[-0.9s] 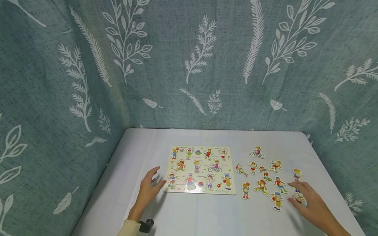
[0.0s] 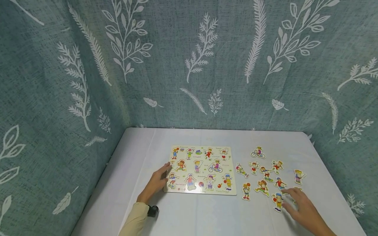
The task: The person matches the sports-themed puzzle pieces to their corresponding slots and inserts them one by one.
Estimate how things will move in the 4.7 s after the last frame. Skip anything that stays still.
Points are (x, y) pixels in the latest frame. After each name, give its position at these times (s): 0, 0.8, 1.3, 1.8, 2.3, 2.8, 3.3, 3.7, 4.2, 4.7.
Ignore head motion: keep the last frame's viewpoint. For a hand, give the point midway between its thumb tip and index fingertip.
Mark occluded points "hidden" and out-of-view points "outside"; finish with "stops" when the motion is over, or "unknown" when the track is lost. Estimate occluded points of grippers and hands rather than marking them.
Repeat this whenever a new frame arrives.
bowling child puzzle piece with blue cap and red ball: (278, 201) (278, 201) (278, 199) (277, 196) (271, 191) (264, 187) (255, 182) (245, 179) (232, 178) (227, 181)
right hand: (275, 198) (271, 199) (272, 197) (270, 193) (264, 189) (257, 184) (248, 179) (237, 177) (225, 176) (220, 178)

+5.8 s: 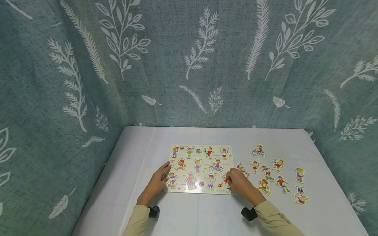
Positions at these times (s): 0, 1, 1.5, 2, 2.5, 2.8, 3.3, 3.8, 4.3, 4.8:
basketball player puzzle piece: (248, 193) (248, 193) (248, 193) (248, 193) (248, 193) (248, 193) (248, 193) (247, 191) (245, 188) (234, 175)
right hand: (224, 181) (222, 179) (223, 177) (228, 173) (234, 173) (236, 177) (240, 181) (240, 189) (239, 186) (227, 173)

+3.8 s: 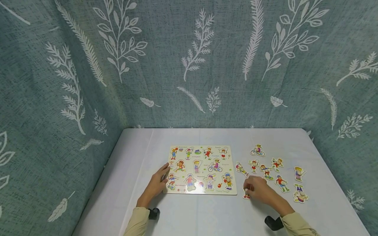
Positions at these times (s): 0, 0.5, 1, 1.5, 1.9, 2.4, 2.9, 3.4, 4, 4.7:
basketball player puzzle piece: (246, 191) (244, 188) (233, 175) (217, 164) (203, 156) (189, 153) (180, 151) (171, 154) stops
right hand: (239, 189) (238, 186) (226, 174) (209, 163) (196, 155) (183, 151) (175, 150) (167, 153) (167, 155) (173, 149)

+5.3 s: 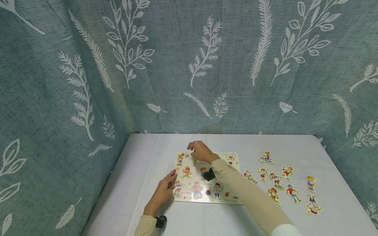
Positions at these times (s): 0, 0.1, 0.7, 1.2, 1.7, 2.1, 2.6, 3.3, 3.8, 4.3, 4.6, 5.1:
right hand: (185, 151) (186, 150) (196, 150) (206, 151) (216, 152) (227, 156) (240, 161) (251, 169) (257, 173) (258, 173) (257, 173) (256, 170)

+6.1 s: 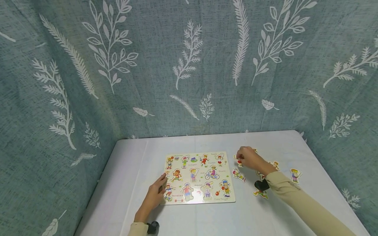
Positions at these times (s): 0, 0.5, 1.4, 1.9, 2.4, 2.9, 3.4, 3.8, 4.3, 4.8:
puzzle piece of child in white top and red shorts: (239, 161) (232, 158) (220, 158) stops
right hand: (233, 158) (226, 156) (214, 157) (216, 157) (216, 158) (214, 159) (218, 154) (225, 154) (232, 156) (240, 160)

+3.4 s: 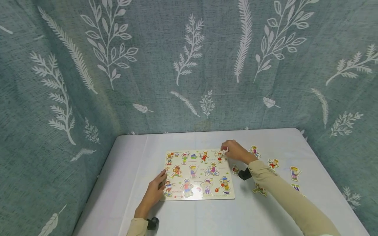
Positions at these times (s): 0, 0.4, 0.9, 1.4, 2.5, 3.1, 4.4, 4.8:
skateboarding child puzzle piece: (262, 172) (262, 172) (262, 172) (262, 172) (264, 175) (263, 174) (233, 166) (214, 169)
right hand: (218, 152) (225, 152) (232, 154) (240, 158) (254, 172) (255, 171) (226, 163) (207, 167)

